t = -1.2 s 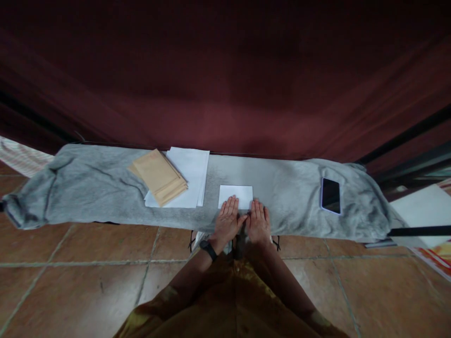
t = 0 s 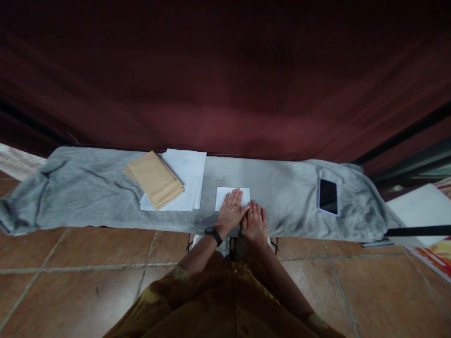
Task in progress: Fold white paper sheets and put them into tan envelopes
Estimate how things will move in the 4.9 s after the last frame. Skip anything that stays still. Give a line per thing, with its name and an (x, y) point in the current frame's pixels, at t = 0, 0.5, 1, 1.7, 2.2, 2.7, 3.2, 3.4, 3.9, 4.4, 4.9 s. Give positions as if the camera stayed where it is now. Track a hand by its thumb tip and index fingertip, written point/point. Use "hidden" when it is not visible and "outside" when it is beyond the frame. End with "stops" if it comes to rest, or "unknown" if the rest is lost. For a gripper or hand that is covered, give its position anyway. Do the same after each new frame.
folded white paper sheet: (233, 199) (233, 200) (233, 199) (233, 200) (233, 200) (233, 199) (241, 189) (239, 194) (234, 197) stops
left hand: (247, 207)/(242, 193) (232, 203)/(226, 190) (231, 203)/(228, 190) (226, 204)/(219, 191) (223, 212)/(226, 204) (217, 212)/(225, 206) (221, 203)/(211, 191) (229, 206)/(220, 197) (218, 201)/(217, 186) (224, 208)/(229, 198) (233, 221)/(236, 205)
right hand: (245, 218)/(248, 204) (244, 212)/(247, 199) (237, 202)/(239, 190) (245, 209)/(249, 196) (245, 209)/(249, 197) (242, 211)/(245, 198) (245, 196)/(240, 195) (246, 199)/(244, 199) unknown

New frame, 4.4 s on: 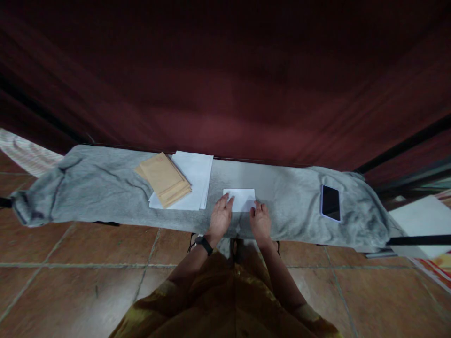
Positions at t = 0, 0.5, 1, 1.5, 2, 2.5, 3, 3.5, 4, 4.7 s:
left hand: (229, 210)/(235, 199) (238, 222)/(241, 207) (234, 220)/(229, 205) (255, 218)/(251, 204) (236, 210)/(232, 197) (231, 212)/(232, 198) (233, 210)/(228, 197) (243, 207)/(241, 195) (238, 206)/(238, 194) (232, 203)/(228, 191)
right hand: (255, 209)/(254, 202) (241, 219)/(242, 206) (247, 219)/(252, 206) (252, 221)/(250, 206) (249, 218)/(252, 205) (235, 211)/(237, 199) (245, 210)/(250, 198) (247, 211)/(250, 198) (243, 204)/(242, 196) (245, 201)/(249, 191)

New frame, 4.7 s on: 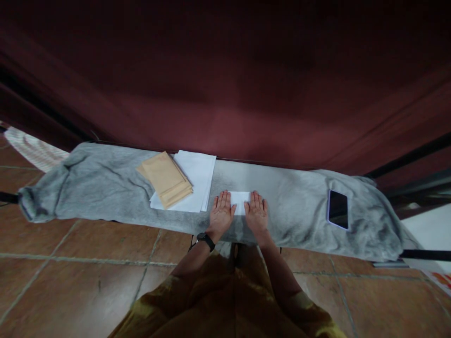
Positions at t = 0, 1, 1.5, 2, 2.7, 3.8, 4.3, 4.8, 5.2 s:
left hand: (234, 206)/(230, 194) (245, 215)/(246, 202) (245, 214)/(246, 202) (241, 214)/(244, 200) (233, 209)/(230, 195) (229, 205)/(231, 206) (229, 206)/(223, 195) (226, 211)/(227, 199) (231, 214)/(235, 205)
right hand: (247, 205)/(251, 194) (249, 206)/(252, 195) (255, 209)/(258, 198) (243, 209)/(243, 199) (251, 207)/(256, 196) (260, 213)/(261, 202) (259, 207)/(254, 208) (256, 207)/(256, 201) (252, 209)/(250, 201)

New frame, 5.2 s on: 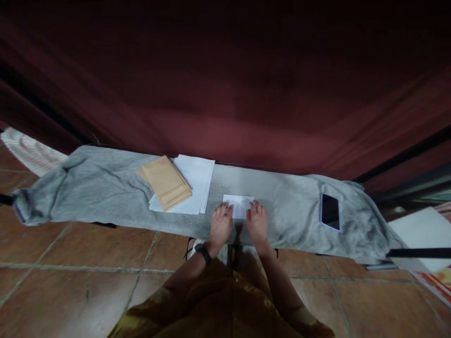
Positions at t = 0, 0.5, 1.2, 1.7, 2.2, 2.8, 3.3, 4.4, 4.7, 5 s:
left hand: (229, 216)/(233, 207) (234, 222)/(232, 207) (248, 214)/(246, 202) (236, 211)/(237, 197) (234, 210)/(233, 198) (229, 210)/(225, 197) (235, 215)/(234, 201) (229, 217)/(226, 203) (240, 219)/(240, 206) (244, 215)/(242, 203)
right hand: (249, 211)/(248, 204) (241, 223)/(245, 209) (249, 223)/(249, 210) (244, 216)/(245, 204) (242, 209)/(244, 199) (246, 209)/(252, 199) (247, 209)/(253, 199) (244, 212)/(249, 201) (246, 214)/(250, 202) (247, 214)/(250, 202)

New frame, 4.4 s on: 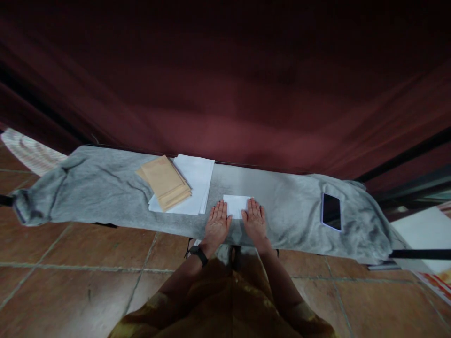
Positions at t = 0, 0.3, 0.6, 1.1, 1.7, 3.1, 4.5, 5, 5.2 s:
left hand: (229, 217)/(226, 203) (240, 219)/(240, 206) (244, 215)/(242, 203) (237, 212)/(235, 198) (238, 213)/(236, 199) (234, 220)/(234, 206) (237, 216)/(240, 203) (232, 210)/(229, 198) (231, 210)/(227, 197)
right hand: (244, 212)/(249, 201) (246, 214)/(250, 202) (247, 215)/(250, 202) (245, 211)/(248, 201) (243, 212)/(246, 200) (248, 217)/(249, 204) (239, 212)/(239, 201) (244, 210)/(248, 199) (246, 211)/(250, 199)

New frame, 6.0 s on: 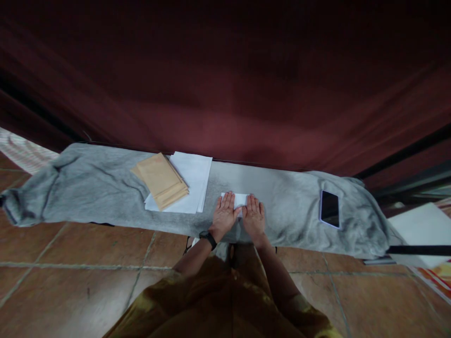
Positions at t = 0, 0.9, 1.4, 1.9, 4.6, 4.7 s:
left hand: (239, 208)/(234, 196) (229, 208)/(228, 196) (227, 209)/(223, 197) (229, 215)/(225, 201) (222, 212)/(223, 199) (221, 212)/(225, 200)
right hand: (245, 209)/(247, 198) (239, 209)/(242, 197) (246, 211)/(250, 200) (247, 213)/(253, 201) (255, 212)/(253, 204) unknown

